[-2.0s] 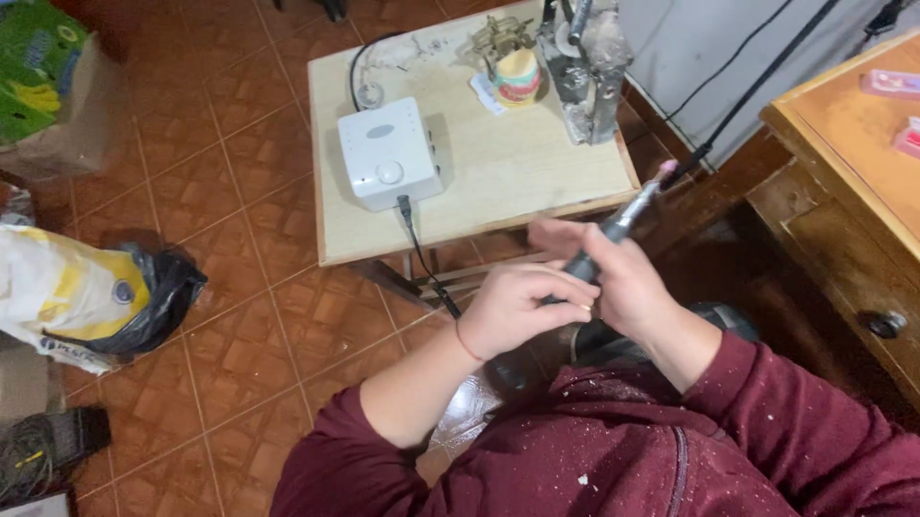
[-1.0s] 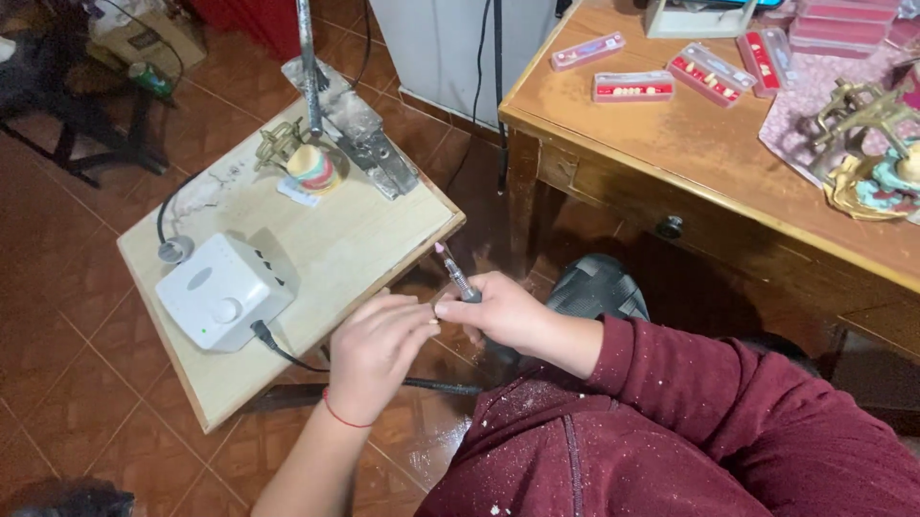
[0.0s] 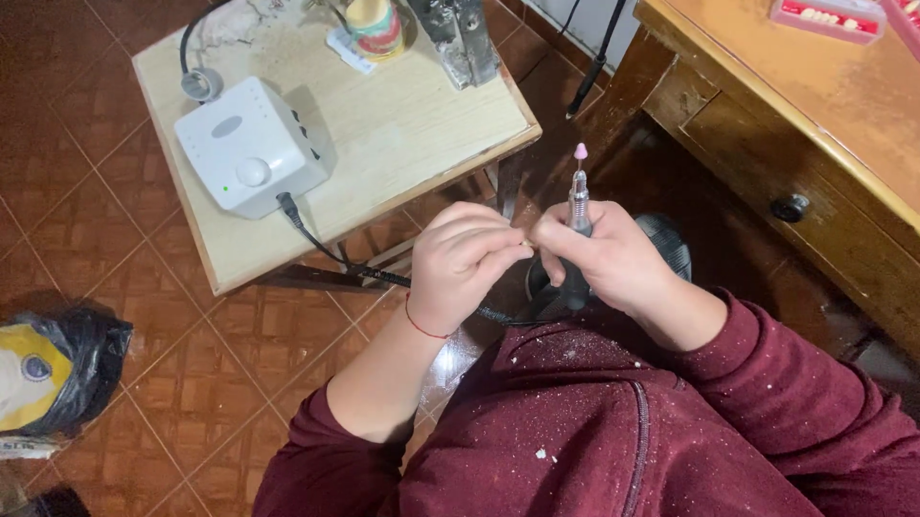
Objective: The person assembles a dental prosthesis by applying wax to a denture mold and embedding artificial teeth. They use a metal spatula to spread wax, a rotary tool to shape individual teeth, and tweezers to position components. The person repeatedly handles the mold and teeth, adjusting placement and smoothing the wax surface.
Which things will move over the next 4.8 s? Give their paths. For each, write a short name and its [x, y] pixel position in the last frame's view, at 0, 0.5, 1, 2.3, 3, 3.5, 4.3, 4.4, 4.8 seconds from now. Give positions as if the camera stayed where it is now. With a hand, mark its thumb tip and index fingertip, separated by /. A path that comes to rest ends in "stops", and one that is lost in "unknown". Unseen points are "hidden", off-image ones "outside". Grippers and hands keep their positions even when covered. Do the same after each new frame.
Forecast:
rotary handpiece with pink bit: [579, 227] [557, 263] [551, 262] [541, 259] stops
small artificial tooth: [526, 246] [516, 258] [519, 263] [513, 257] [515, 254] [518, 256] stops
left hand: [529, 249]/[519, 235] [521, 265]/[515, 245] [524, 270]/[518, 255] [514, 265]/[508, 253] [515, 262]/[512, 250] [518, 260]/[515, 247] [517, 268]/[516, 253] stops
right hand: [542, 230]/[538, 244] [519, 281]/[542, 267] [515, 281]/[544, 271] [512, 269]/[552, 265] [514, 272]/[557, 263] [517, 268]/[541, 271] [518, 276]/[550, 267] stops

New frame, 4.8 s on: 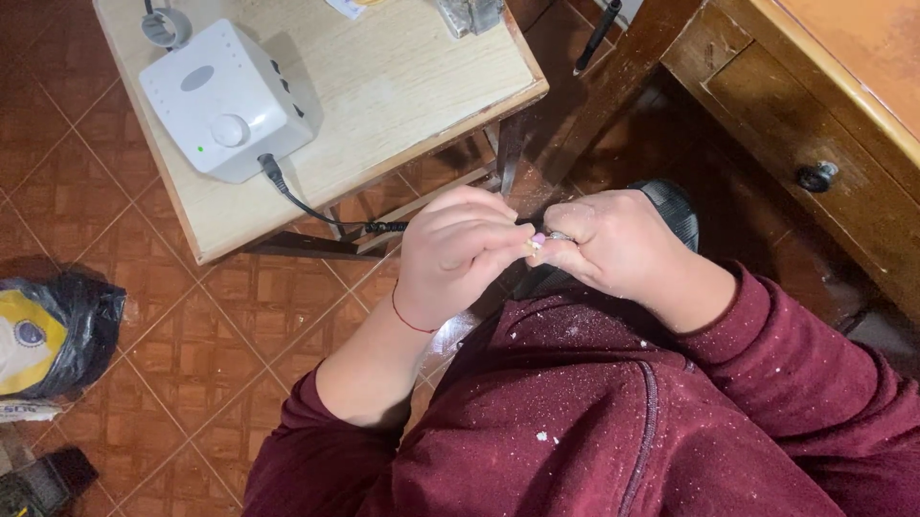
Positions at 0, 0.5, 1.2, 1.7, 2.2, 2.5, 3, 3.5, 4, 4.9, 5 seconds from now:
rotary handpiece with pink bit: [558, 237] [560, 236] [559, 237] [563, 237] [562, 241] [560, 240] [595, 217] [603, 213] [605, 197] [627, 179] [627, 162]
small artificial tooth: [530, 241] [531, 238] [534, 243] [539, 244] [540, 245] [536, 243] [530, 226] [546, 219] [560, 213] hidden hidden
left hand: [527, 246]/[526, 232] [524, 241]/[528, 230] [529, 244]/[531, 231] [534, 241]/[534, 230] [535, 245]/[535, 234] [531, 244]/[532, 230] [532, 231]/[522, 218] [548, 238]/[554, 219] [551, 224]/[540, 210] [333, 133]/[340, 131] [391, 159]/[394, 154]
right hand: [533, 252]/[564, 245] [532, 250]/[566, 241] [536, 248]/[566, 242] [535, 249]/[559, 249] [535, 251]/[545, 256] [533, 250]/[548, 252] [546, 224]/[546, 230] [554, 224]/[554, 232] [566, 204]/[566, 209] [583, 176]/[605, 157] [577, 167]/[600, 144]

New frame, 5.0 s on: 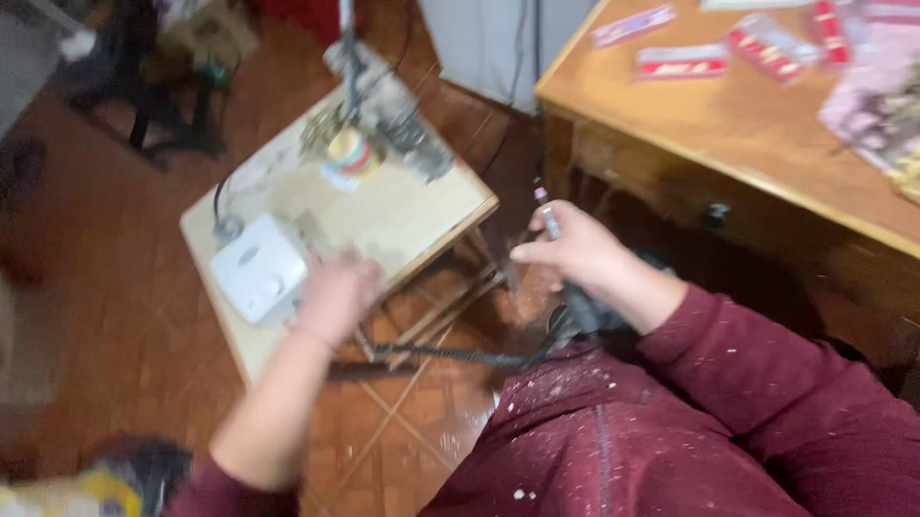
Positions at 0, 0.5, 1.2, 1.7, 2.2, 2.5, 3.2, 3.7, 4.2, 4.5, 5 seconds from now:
rotary handpiece with pink bit: [555, 237] [392, 241] hidden hidden hidden hidden hidden hidden hidden hidden outside
brass articulator with denture molds: [894, 136] [894, 136] [894, 136] [894, 136] [894, 136] [898, 165] [919, 166] outside [912, 223] [876, 248] [876, 244]
left hand: [381, 287]/[383, 282] [418, 277]/[418, 275] [416, 221]/[409, 226] [814, 89]/[809, 82] outside outside outside outside outside outside outside
right hand: [516, 253]/[531, 230] [537, 248]/[552, 216] [872, 281]/[871, 246] outside outside outside outside outside outside outside outside

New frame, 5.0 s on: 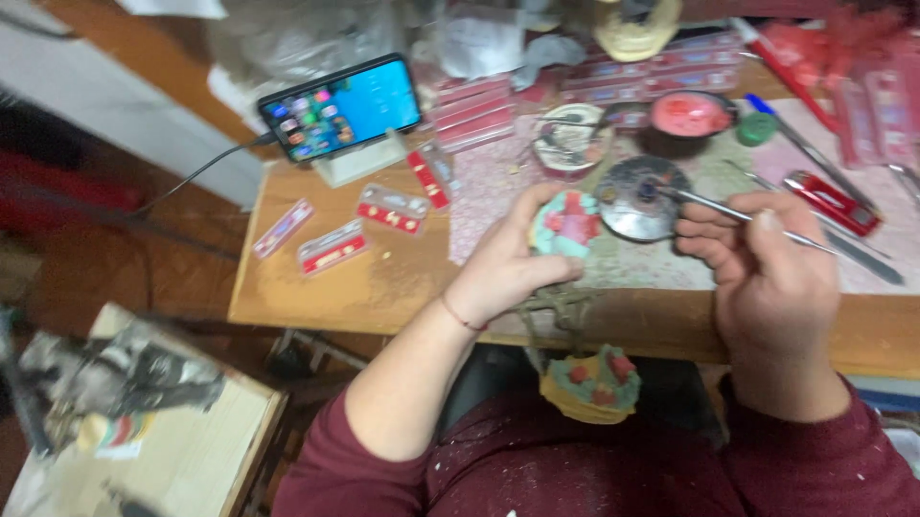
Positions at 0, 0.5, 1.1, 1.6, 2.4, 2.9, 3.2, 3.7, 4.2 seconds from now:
metal wax spatula: [745, 217] [806, 159] [795, 158] [790, 154] [752, 192] [750, 198] [690, 237] [657, 279] [629, 281]
brass articulator with denture molds: [572, 309] [565, 309] [564, 310] [566, 313] [563, 308] [556, 328] stops
left hand: [579, 271]/[572, 196] [581, 267]/[573, 172] [577, 267]/[571, 165] [579, 269]/[571, 168] [582, 268]/[586, 194] [581, 289]/[603, 229] [576, 293]/[601, 226] [575, 296]/[602, 232] [576, 300]/[601, 235]
right hand: [772, 212]/[743, 209] [832, 152]/[795, 145] [810, 153]/[775, 146] [827, 137]/[776, 139] [800, 182]/[754, 184] [795, 188]/[750, 188] [741, 223]/[695, 226] [685, 290]/[656, 273] [656, 312]/[633, 292]

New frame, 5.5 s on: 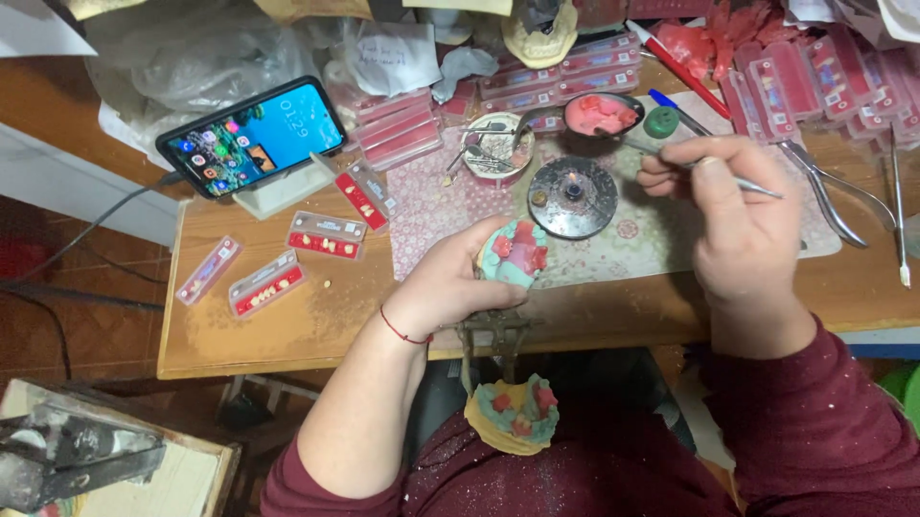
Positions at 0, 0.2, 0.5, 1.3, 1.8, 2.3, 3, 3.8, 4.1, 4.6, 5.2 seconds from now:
small artificial tooth: [326, 283] [326, 283] [326, 283] [326, 283] [326, 283] [326, 283] hidden hidden hidden hidden [537, 264]
metal wax spatula: [687, 164] [699, 170] [689, 191] [670, 232] stops
brass articulator with denture molds: [503, 333] [504, 335] [495, 329] [289, 408] [271, 434] [267, 422] [258, 416] [383, 370] [455, 352] [467, 340] [452, 343]
left hand: [521, 298]/[537, 231] [521, 299]/[535, 237] [508, 294]/[518, 238] [265, 374]/[259, 327] [250, 395]/[246, 343] [241, 384]/[229, 329] [243, 380]/[237, 323] [391, 326]/[398, 260] [482, 315]/[504, 254] [499, 320]/[535, 270] [487, 331]/[530, 270]
right hand: [718, 157]/[681, 161] [722, 166]/[689, 162] [682, 234]/[674, 206] [447, 431]/[406, 380] [487, 390]/[483, 310] [803, 350]/[823, 370] [309, 314]/[310, 297] [505, 278]/[492, 266] [598, 268]/[587, 262] [605, 265]/[596, 255] [534, 263]/[534, 247]

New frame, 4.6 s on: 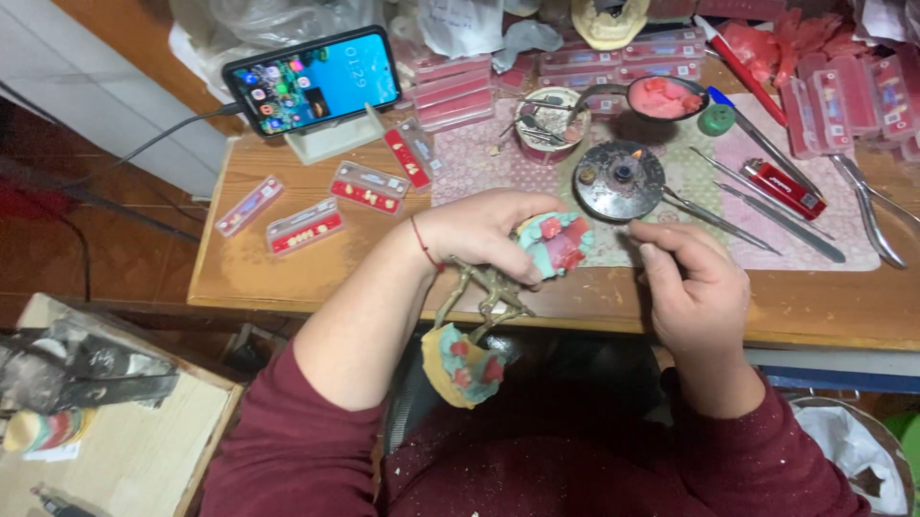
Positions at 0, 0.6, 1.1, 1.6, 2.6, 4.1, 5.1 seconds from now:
small artificial tooth: hidden [579, 229] [535, 238] [536, 241] [529, 240] hidden [536, 225]
brass articulator with denture molds: [496, 299] [482, 298] [476, 304] [477, 303] [474, 304] [475, 307] [485, 295]
left hand: [533, 282]/[575, 238] [521, 290]/[572, 236] [522, 292]/[562, 242] [523, 296]/[561, 247] [521, 295]/[557, 252] [515, 293]/[552, 253] [523, 280]/[569, 225]
right hand: [648, 242]/[640, 231] [584, 223]/[587, 207] [545, 249]/[544, 229] [544, 259]/[544, 240] [537, 263]/[534, 244] [540, 248]/[541, 241] [564, 258]/[576, 185]

